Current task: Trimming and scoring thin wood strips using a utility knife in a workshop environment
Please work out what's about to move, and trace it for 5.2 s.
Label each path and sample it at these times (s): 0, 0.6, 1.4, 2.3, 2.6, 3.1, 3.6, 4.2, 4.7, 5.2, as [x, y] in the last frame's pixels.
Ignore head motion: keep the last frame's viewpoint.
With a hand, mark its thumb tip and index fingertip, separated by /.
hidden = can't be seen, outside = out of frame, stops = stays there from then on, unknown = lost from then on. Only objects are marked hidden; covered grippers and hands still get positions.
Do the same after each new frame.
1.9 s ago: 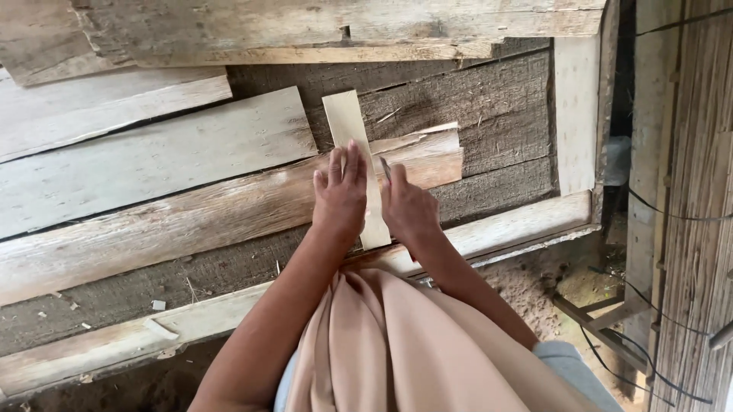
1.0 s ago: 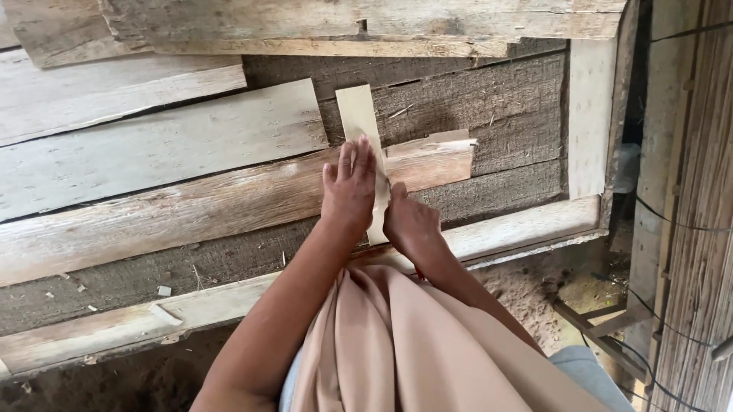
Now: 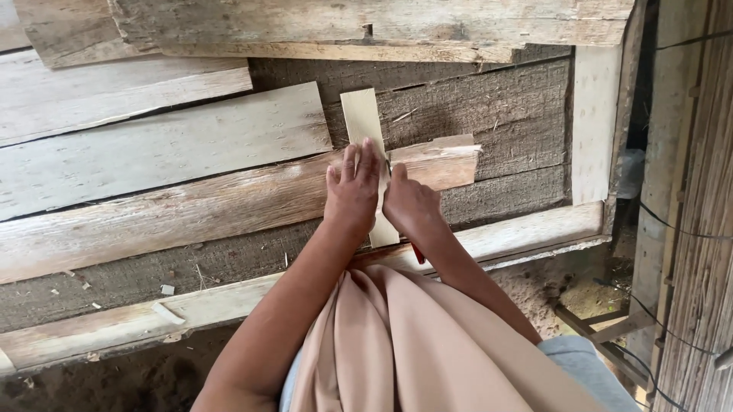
red utility knife: [392, 175] [402, 193] [407, 197] [454, 147] [441, 162] [621, 161] [608, 139] [540, 177] [412, 194] [454, 181]
short pale wooden guide strip: [370, 167] [371, 171] [372, 172] [356, 167] [348, 175] [401, 221] [401, 221] [401, 221] [396, 225] [422, 206]
long pinkish veneer strip: [160, 220] [160, 220] [160, 220] [160, 220] [160, 220] [160, 220] [160, 220] [160, 220] [160, 220] [89, 266]
small veneer offcut: hidden [433, 165] [433, 165] [419, 170] [405, 171] [588, 115] [593, 108] hidden hidden hidden
left hand: [358, 206]/[375, 156] [367, 208]/[373, 157] [366, 203]/[373, 153] [361, 203]/[364, 149] [356, 190]/[349, 154] [535, 177]/[522, 144] [631, 155]/[604, 138] [497, 187]/[499, 179] [377, 243]/[374, 232] [326, 237]/[313, 212]
right hand: [392, 187]/[396, 183] [400, 204]/[407, 198] [401, 210]/[407, 211] [449, 163]/[451, 151] [438, 178]/[442, 168] [601, 157]/[614, 157] [592, 138]/[609, 130] [518, 183]/[521, 173] [383, 210]/[413, 179] [428, 197]/[462, 169]

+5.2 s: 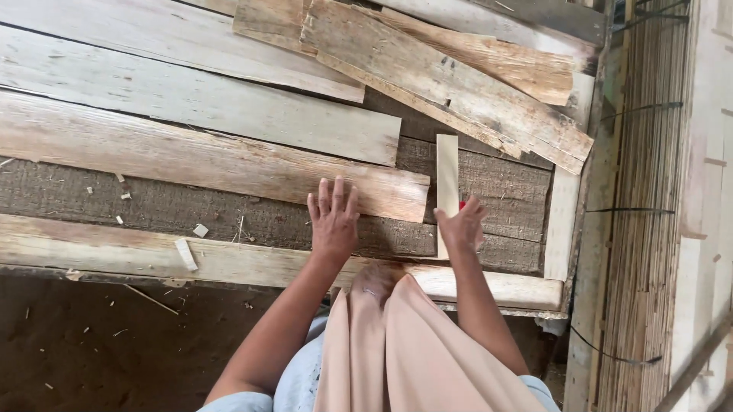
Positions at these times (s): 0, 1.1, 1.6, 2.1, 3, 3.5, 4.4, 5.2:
red utility knife: [463, 206] [283, 168] [271, 167] [271, 167] [442, 186] [416, 189] [405, 42] [409, 33]
short pale wooden guide strip: [448, 195] [437, 168] [437, 168] [437, 168] [431, 177] [403, 158] [335, 129] [335, 129]
long pinkish veneer strip: [172, 154] [195, 158] [192, 163] [179, 151] [154, 153] [149, 160] [90, 114] [90, 114]
bunch of weathered veneer strips: [447, 82] [447, 82] [447, 82] [447, 82] [447, 82] [447, 82] [414, 97] [425, 83]
left hand: [354, 217]/[353, 191] [219, 168]/[196, 145] [170, 167]/[154, 139] [174, 157]/[154, 126] [330, 193]/[339, 168] [348, 152]/[353, 140] [373, 114]/[372, 111] [384, 101]/[378, 105]
right hand: [440, 213]/[470, 199] [277, 173]/[271, 148] [261, 176]/[264, 150] [261, 170]/[264, 142] [424, 194]/[445, 184] [402, 193]/[414, 182] [403, 47]/[406, 29] [395, 25]/[408, 43]

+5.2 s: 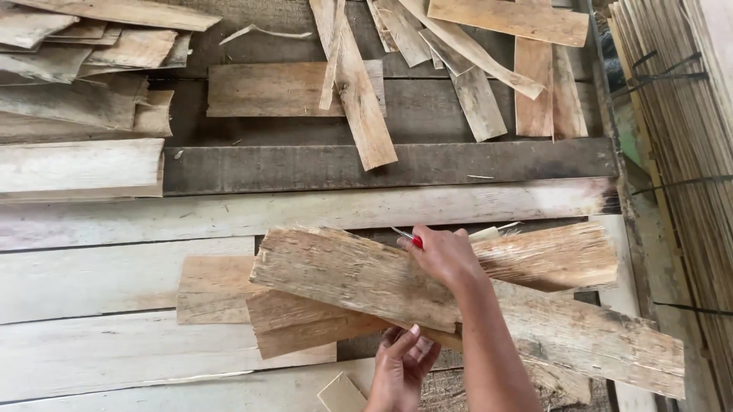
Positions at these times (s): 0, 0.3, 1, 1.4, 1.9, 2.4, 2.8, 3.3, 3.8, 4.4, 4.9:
red utility knife: [417, 241] [459, 254] outside [490, 371] [487, 360] [482, 408] outside [467, 407] [485, 384] stops
bunch of weathered veneer strips: [458, 306] [488, 329] outside outside outside stops
tan veneer strip with dark crack: [215, 290] [215, 290] [215, 290] [215, 290] [215, 290] [373, 316] [378, 323] [462, 333] [521, 335] [503, 340] [496, 338]
left hand: [412, 332]/[403, 325] [440, 355]/[441, 337] outside outside [370, 337]/[360, 308] [396, 318]/[386, 281] [410, 312]/[402, 288] [477, 331]/[496, 287] [399, 361]/[378, 309] [386, 355]/[361, 309] [384, 356]/[356, 306]
right hand: [400, 242]/[418, 248] [436, 251]/[456, 261] outside [473, 375]/[473, 368] [493, 319]/[504, 321] [480, 361]/[490, 357] [485, 378]/[489, 368] [466, 380]/[453, 370] [501, 344]/[498, 345] [489, 346]/[487, 347] [485, 348]/[482, 348]

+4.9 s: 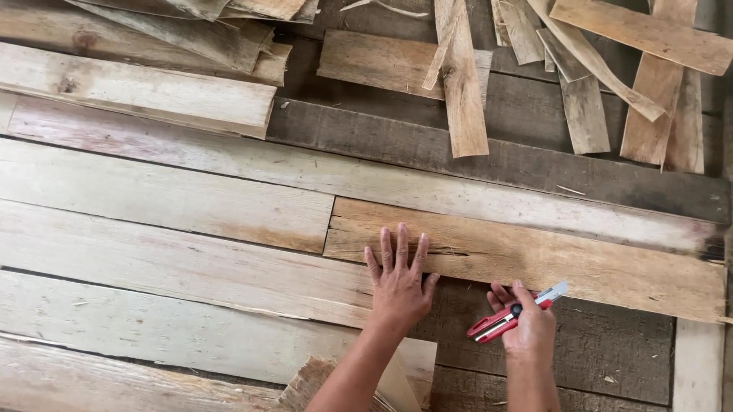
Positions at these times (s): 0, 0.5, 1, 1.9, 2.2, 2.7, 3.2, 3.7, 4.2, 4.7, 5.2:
red utility knife: [512, 315] [521, 315] [518, 312] [535, 304] [529, 364] outside [410, 376] outside outside outside outside
short pale wooden guide strip: [397, 386] [397, 386] [397, 386] [397, 386] [397, 386] [397, 386] [382, 370] [431, 399] outside outside [639, 394]
bunch of weathered veneer strips: [309, 387] [309, 387] [309, 387] [309, 387] [309, 387] [309, 387] outside outside outside stops
tan veneer strip with dark crack: [527, 259] [517, 252] [507, 244] [512, 240] [512, 277] [530, 353] stops
left hand: [436, 275]/[421, 233] [434, 271]/[415, 232] [430, 270]/[414, 232] [432, 273]/[412, 236] [414, 299]/[403, 256] outside outside outside outside outside outside/[628, 404]
right hand: [519, 285]/[517, 286] [524, 285]/[516, 288] [523, 279]/[518, 286] [538, 271]/[545, 263] [502, 347]/[502, 337] outside [399, 399]/[409, 385] [437, 411]/[452, 397] outside outside outside

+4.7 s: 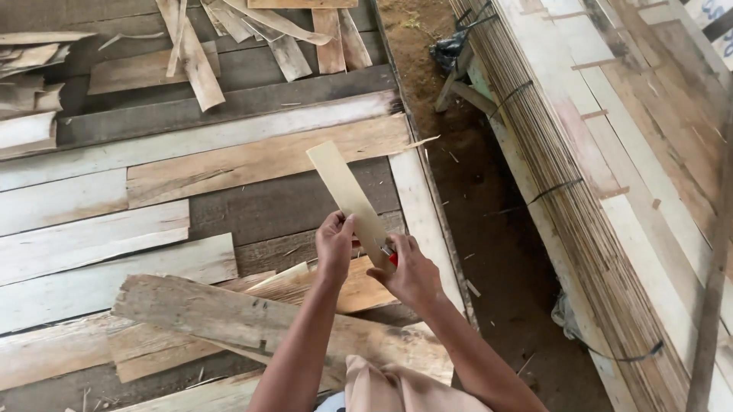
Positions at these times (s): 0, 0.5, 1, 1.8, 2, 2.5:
red utility knife: [393, 257] [395, 238] [433, 231] [421, 232] [408, 245] [411, 246]
short pale wooden guide strip: [350, 206] [368, 187] [432, 190] [409, 195] [392, 208] [394, 200]
tan veneer strip with dark crack: [269, 159] [269, 159] [282, 175] [289, 161] [293, 157] [296, 163]
left hand: [351, 216]/[354, 215] [363, 196]/[371, 196] [378, 189]/[373, 168] [383, 187]/[377, 166] [380, 186]/[377, 166] [392, 197]/[385, 175]
right hand: [371, 274]/[389, 241] [380, 251]/[398, 217] [412, 230]/[439, 211] [402, 231]/[418, 213] [397, 249]/[413, 221] [395, 248]/[410, 223]

